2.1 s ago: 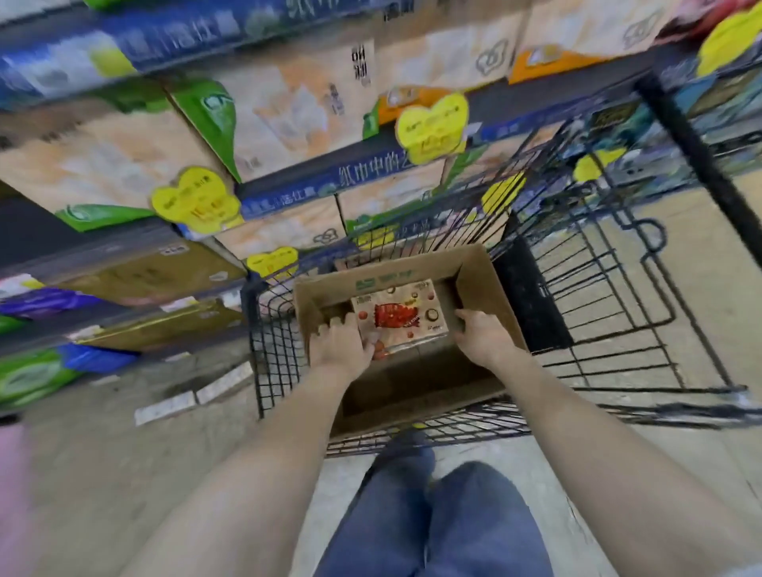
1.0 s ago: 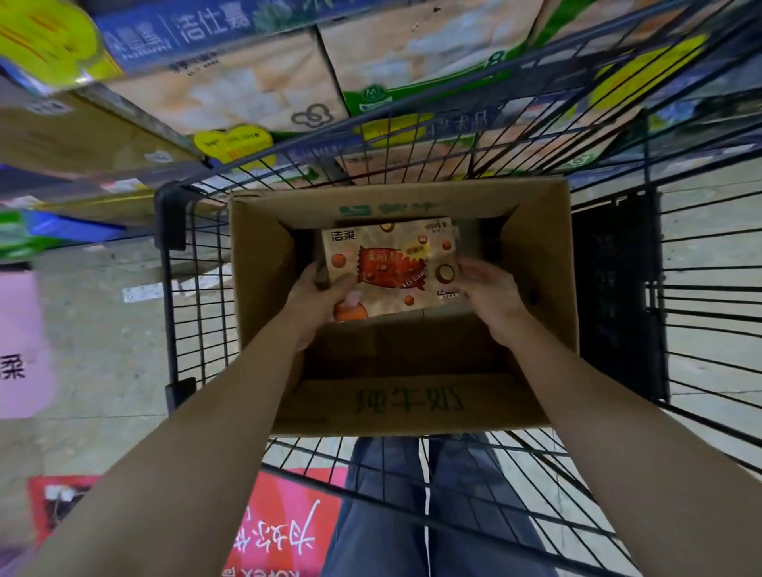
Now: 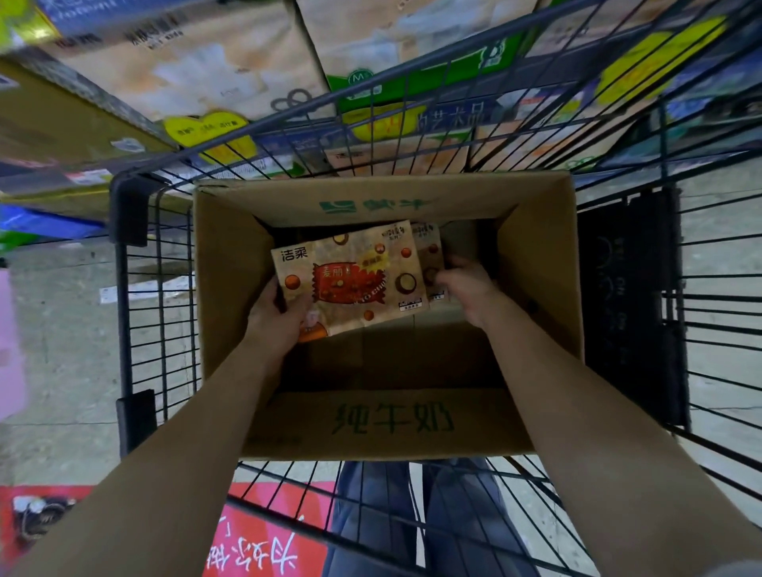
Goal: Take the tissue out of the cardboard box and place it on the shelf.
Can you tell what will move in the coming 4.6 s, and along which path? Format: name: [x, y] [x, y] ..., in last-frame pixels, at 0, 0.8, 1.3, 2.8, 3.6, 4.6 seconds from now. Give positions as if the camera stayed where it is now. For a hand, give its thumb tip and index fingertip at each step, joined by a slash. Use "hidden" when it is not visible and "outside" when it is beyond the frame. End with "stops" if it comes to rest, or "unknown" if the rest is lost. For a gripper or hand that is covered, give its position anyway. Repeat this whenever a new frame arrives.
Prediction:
beige tissue pack with red candy print: [350, 281] [369, 282] [372, 279] outside hidden hidden
beige tissue pack with red candy print: [426, 268] [382, 277] [442, 271] [511, 167] hidden hidden
left hand: [306, 289]/[292, 271] [330, 294]/[314, 275] [329, 287]/[308, 273] outside unknown
right hand: [428, 283]/[432, 261] [435, 276]/[420, 271] [441, 272]/[446, 267] [731, 162]/[717, 22] unknown

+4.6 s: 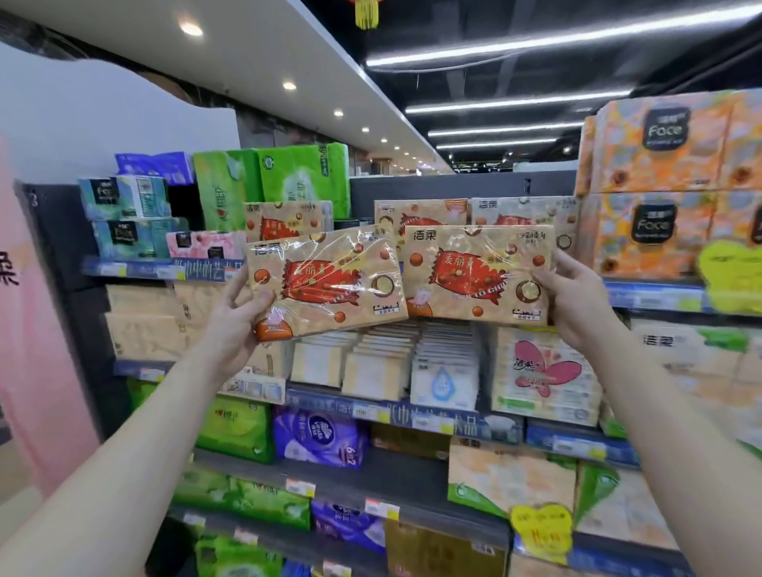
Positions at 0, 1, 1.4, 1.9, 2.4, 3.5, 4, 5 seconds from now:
beige tissue pack with red candy print: [326, 281] [308, 223] [315, 218] [363, 213] [491, 213] [517, 230] [518, 230] [502, 249]
beige tissue pack with red candy print: [476, 274] [378, 225] [394, 230] stops
left hand: [273, 300]/[256, 269] [268, 232]/[259, 209] [276, 228]/[268, 206] [321, 223]/[310, 202] [451, 215]/[438, 195] [487, 246]/[468, 220] [487, 244]/[475, 220] [455, 489]/[463, 450]
right hand: [534, 273]/[529, 250] [438, 216]/[444, 201] [439, 239]/[445, 220] [452, 203]/[462, 203] [541, 218]/[553, 199] [552, 251]/[566, 228] [551, 250]/[565, 227] [529, 524]/[539, 478]

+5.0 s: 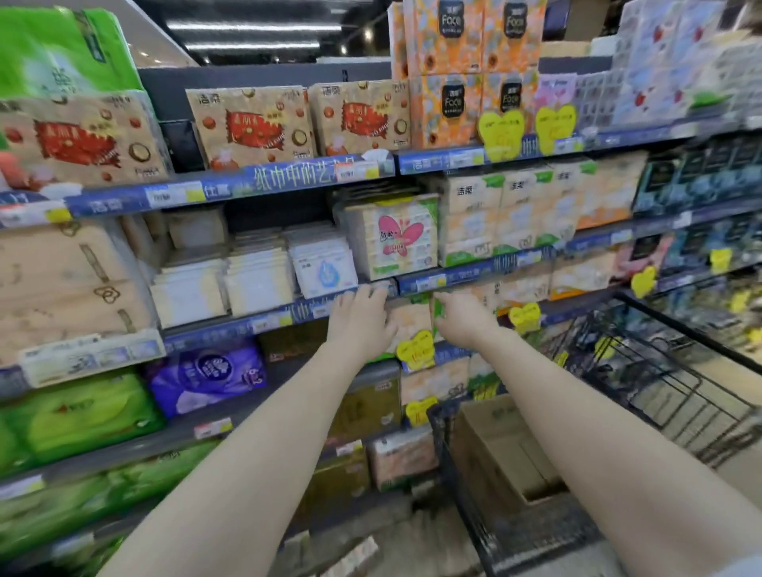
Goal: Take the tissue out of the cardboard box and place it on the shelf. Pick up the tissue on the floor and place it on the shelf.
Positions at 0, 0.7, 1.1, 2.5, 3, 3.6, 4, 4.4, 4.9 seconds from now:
beige tissue pack with red candy print: [298, 548] [298, 548] [298, 548] [298, 548] [298, 548] outside outside [266, 569] [231, 492]
beige tissue pack with red candy print: [352, 559] [352, 559] [352, 559] [352, 559] [352, 559] [348, 558] [347, 559] [341, 537] [340, 453]
left hand: [391, 315]/[385, 292] [357, 407]/[344, 381] [289, 494]/[275, 468] outside outside outside outside outside/[240, 565] [206, 508]/[203, 495]
right hand: [440, 313]/[435, 288] [413, 399]/[402, 371] [358, 462]/[352, 434] [354, 557]/[359, 536] [376, 570]/[382, 540] [356, 551]/[367, 545] [361, 556]/[365, 548] [358, 530]/[362, 526] [367, 450]/[367, 443]

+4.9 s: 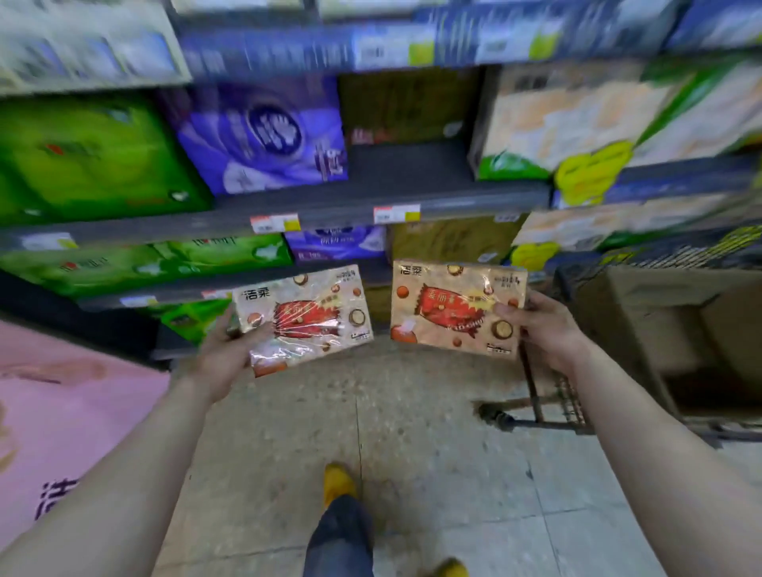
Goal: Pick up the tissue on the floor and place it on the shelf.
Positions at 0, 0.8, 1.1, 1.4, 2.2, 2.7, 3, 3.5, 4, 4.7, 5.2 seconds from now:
beige tissue pack with red candy print: [304, 318] [398, 69] hidden hidden hidden hidden hidden hidden hidden hidden hidden
beige tissue pack with red candy print: [457, 308] outside outside hidden outside outside outside outside outside outside outside
left hand: [274, 331]/[269, 313] [221, 113]/outside unknown
right hand: [497, 315]/[496, 303] outside unknown

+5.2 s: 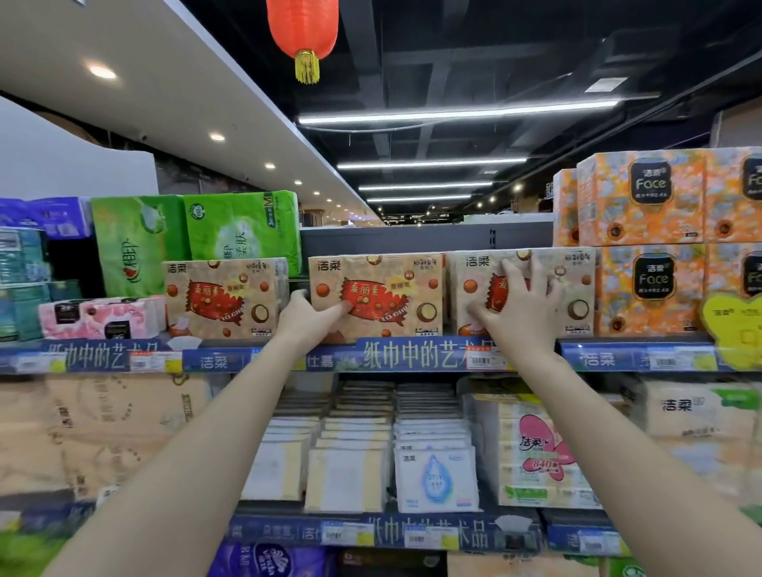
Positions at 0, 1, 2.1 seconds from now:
beige tissue pack with red candy print: [376, 299] [394, 298] [389, 297]
left hand: [352, 300]/[314, 294] [375, 313]/[364, 290] [382, 303]/[336, 228]
right hand: [472, 302]/[506, 263] [466, 319]/[506, 263] [504, 300]/[548, 239]

